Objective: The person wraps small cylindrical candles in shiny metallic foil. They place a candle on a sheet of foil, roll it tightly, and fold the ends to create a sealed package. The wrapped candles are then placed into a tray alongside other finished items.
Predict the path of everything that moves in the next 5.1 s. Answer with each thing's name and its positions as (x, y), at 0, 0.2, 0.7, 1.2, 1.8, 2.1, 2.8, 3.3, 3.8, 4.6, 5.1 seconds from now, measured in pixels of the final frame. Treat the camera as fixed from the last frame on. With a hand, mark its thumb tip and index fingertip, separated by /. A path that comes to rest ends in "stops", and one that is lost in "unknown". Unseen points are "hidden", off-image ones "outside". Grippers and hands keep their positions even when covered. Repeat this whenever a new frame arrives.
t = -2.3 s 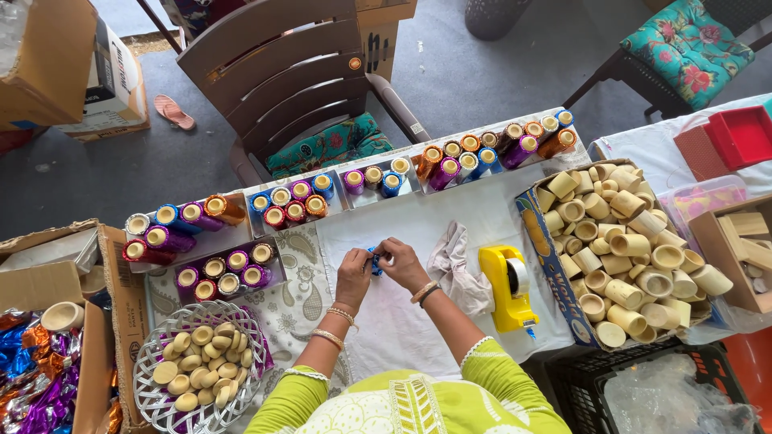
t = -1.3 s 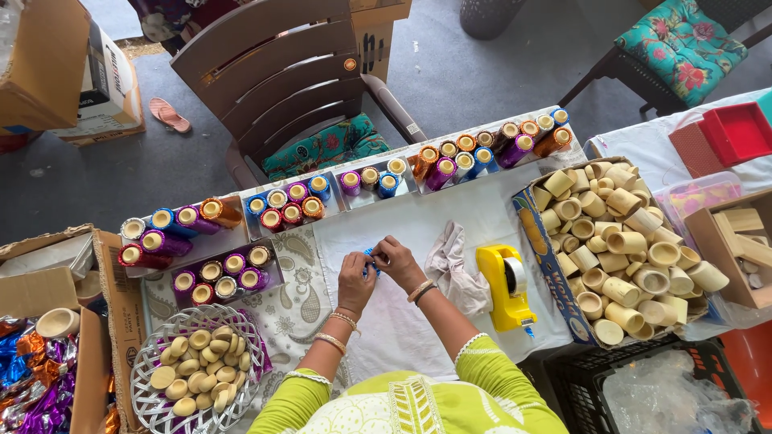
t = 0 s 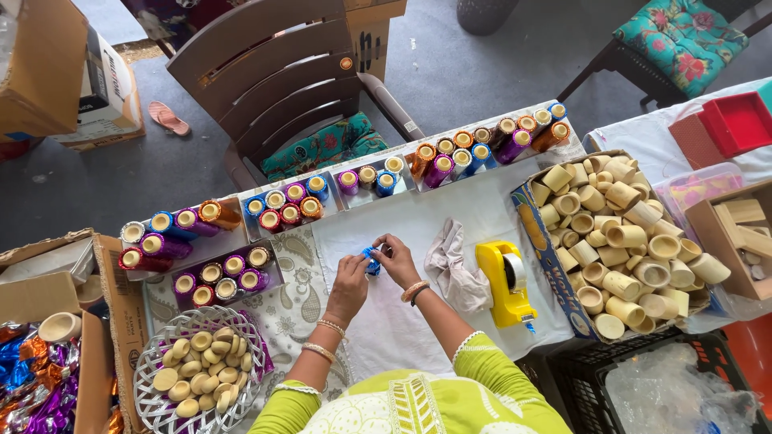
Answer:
left hand: (363, 278)/(368, 258) (368, 278)/(369, 256) (367, 272)/(375, 257) (366, 272)/(376, 256) (365, 273)/(376, 257) (365, 273)/(376, 257) (362, 277)/(373, 260) (364, 278)/(375, 260) (364, 279)/(373, 264) (366, 279)/(369, 262) (379, 267)/(373, 237)
right hand: (371, 252)/(376, 246) (373, 252)/(375, 246) (444, 264)/(443, 258) (539, 307)/(541, 302) (536, 310)/(533, 314) (535, 317)/(538, 317) (521, 331)/(530, 332) (412, 276)/(419, 272) (373, 251)/(379, 244) (375, 254)/(386, 237) (397, 244)/(397, 247)

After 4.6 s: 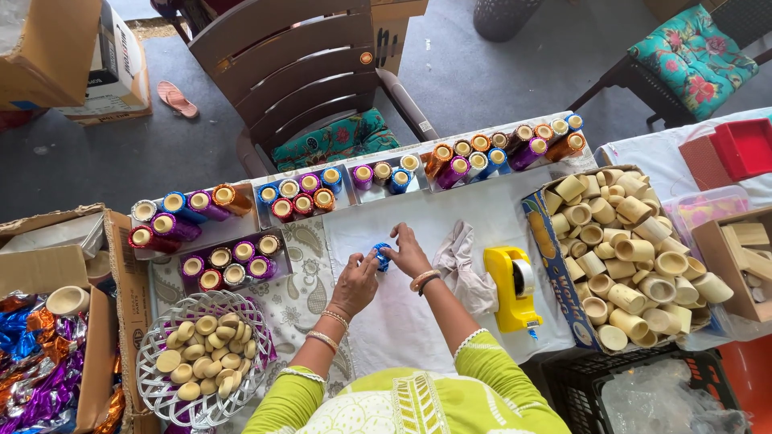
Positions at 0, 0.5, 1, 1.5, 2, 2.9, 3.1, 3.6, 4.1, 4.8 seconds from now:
left hand: (372, 276)/(377, 259) (385, 264)/(382, 233) (376, 269)/(371, 244) (384, 274)/(375, 238) (382, 265)/(376, 239) stops
right hand: (382, 251)/(393, 235) (404, 243)/(402, 246) (392, 254)/(402, 229) (386, 262)/(379, 246) (387, 246)/(388, 232) (385, 252)/(379, 245) (389, 246)/(388, 242) (388, 220)/(383, 214) (380, 241)/(374, 235) (393, 259)/(380, 244)

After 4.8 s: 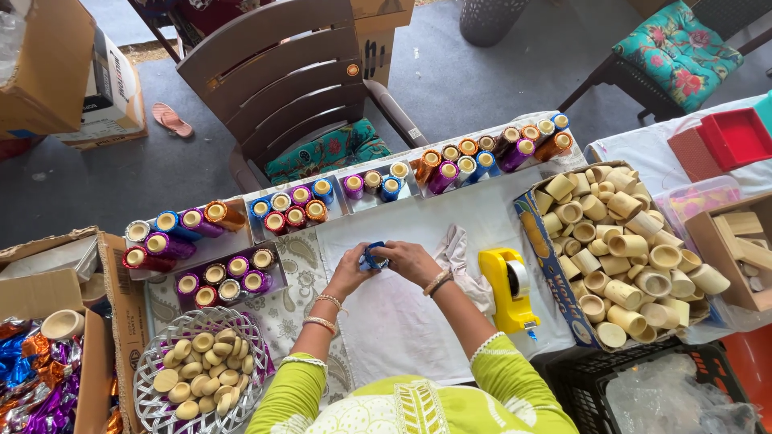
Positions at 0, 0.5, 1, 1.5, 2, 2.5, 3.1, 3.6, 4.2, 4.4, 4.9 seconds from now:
left hand: (379, 271)/(372, 247) (380, 271)/(373, 247) (377, 262)/(378, 245) (373, 257)/(373, 242) (370, 254)/(373, 243) (366, 269)/(366, 254) (363, 251)/(364, 237) (368, 260)/(372, 253) (365, 274)/(370, 251) (366, 273)/(368, 255) (369, 247)/(369, 246)
right hand: (386, 264)/(372, 249) (374, 255)/(376, 252) (382, 255)/(378, 249) (380, 242)/(385, 234) (378, 265)/(372, 258) stops

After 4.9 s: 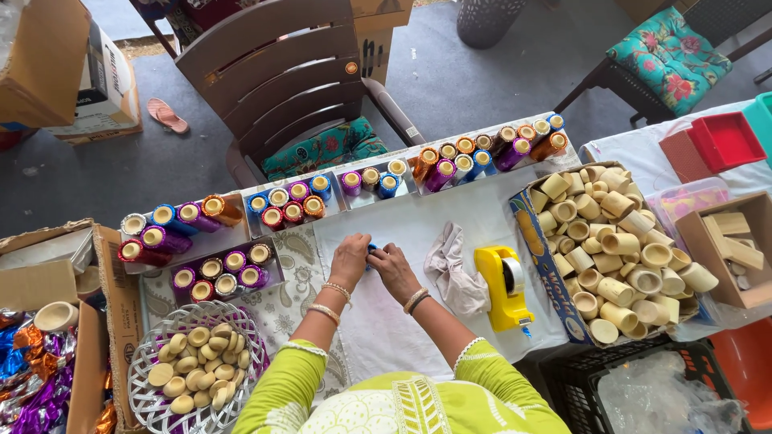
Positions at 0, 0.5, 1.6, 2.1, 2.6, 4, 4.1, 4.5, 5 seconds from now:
left hand: (364, 246)/(365, 245) (358, 269)/(358, 255) (353, 264)/(359, 257) (359, 262)/(362, 253) (361, 265)/(362, 246) (350, 260)/(360, 254) (351, 260)/(360, 254) (358, 263)/(356, 247) (347, 287)/(347, 273)
right hand: (376, 265)/(367, 260) (374, 260)/(373, 253) (374, 261)/(370, 253) (375, 262)/(369, 244) (378, 261)/(367, 250) (374, 260)/(368, 252) (373, 259)/(369, 253) (373, 261)/(369, 253) (365, 270)/(362, 235)

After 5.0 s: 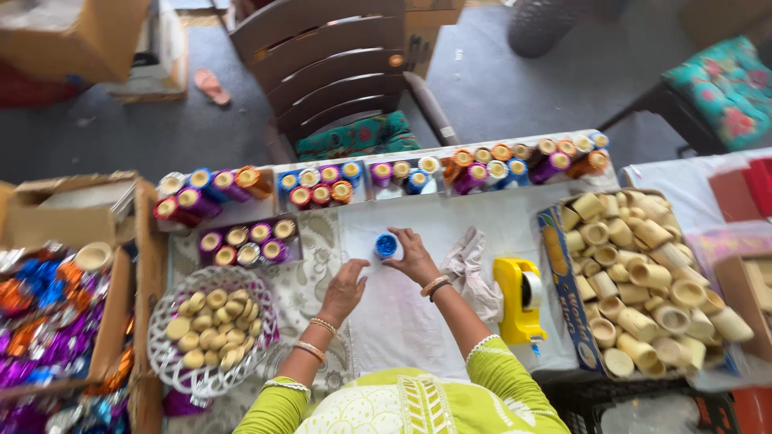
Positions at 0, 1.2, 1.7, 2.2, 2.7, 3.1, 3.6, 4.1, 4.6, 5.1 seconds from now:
small round wooden lid: hidden hidden (229, 319) (308, 302) (390, 309) (385, 268) (390, 244) (389, 244) (386, 243) (380, 244)
crumpled white cloth: (473, 275) (466, 273) (461, 283) (422, 302) (411, 285) (428, 274) (447, 274) (459, 277) stops
left hand: (365, 278)/(367, 263) (240, 318)/(238, 313) (240, 323)/(233, 318) (304, 306)/(306, 292) (395, 315)/(400, 296) (392, 281)/(391, 263) (392, 254)/(390, 233) (388, 253)/(390, 236) (388, 255)/(388, 234) (383, 255)/(381, 225)
right hand: (384, 263)/(387, 229) (465, 304)/(468, 284) (455, 304)/(461, 281) (423, 302)/(422, 293) (405, 323)/(403, 310) (440, 298)/(446, 279) (454, 297)/(461, 278) (415, 277)/(419, 261) (398, 272)/(403, 250) (404, 283)/(404, 262)

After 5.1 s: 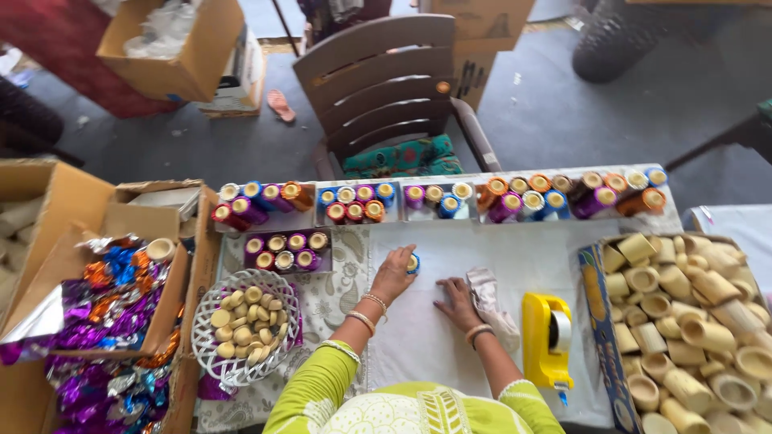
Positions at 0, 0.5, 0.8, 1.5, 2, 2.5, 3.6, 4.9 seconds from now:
blue foil-wrapped cylindrical candle: (411, 263) (297, 213) (268, 200) (262, 191) (252, 196) stops
small round wooden lid: (411, 262) (277, 200) (255, 184) (252, 178) (245, 190) stops
left hand: (414, 274)/(414, 244) (311, 225)/(290, 197) (283, 215)/(266, 186) (273, 218)/(263, 182) (277, 220)/(258, 190) (310, 228)/(293, 206) (269, 205)/(268, 195) (349, 363)/(346, 326)
right hand: (435, 304)/(436, 282) (437, 304)/(438, 282) (437, 305)/(437, 283) (436, 304)/(436, 284) (436, 304)/(436, 283) (436, 303)/(436, 283) (437, 303)/(436, 282) (459, 307)/(462, 287)

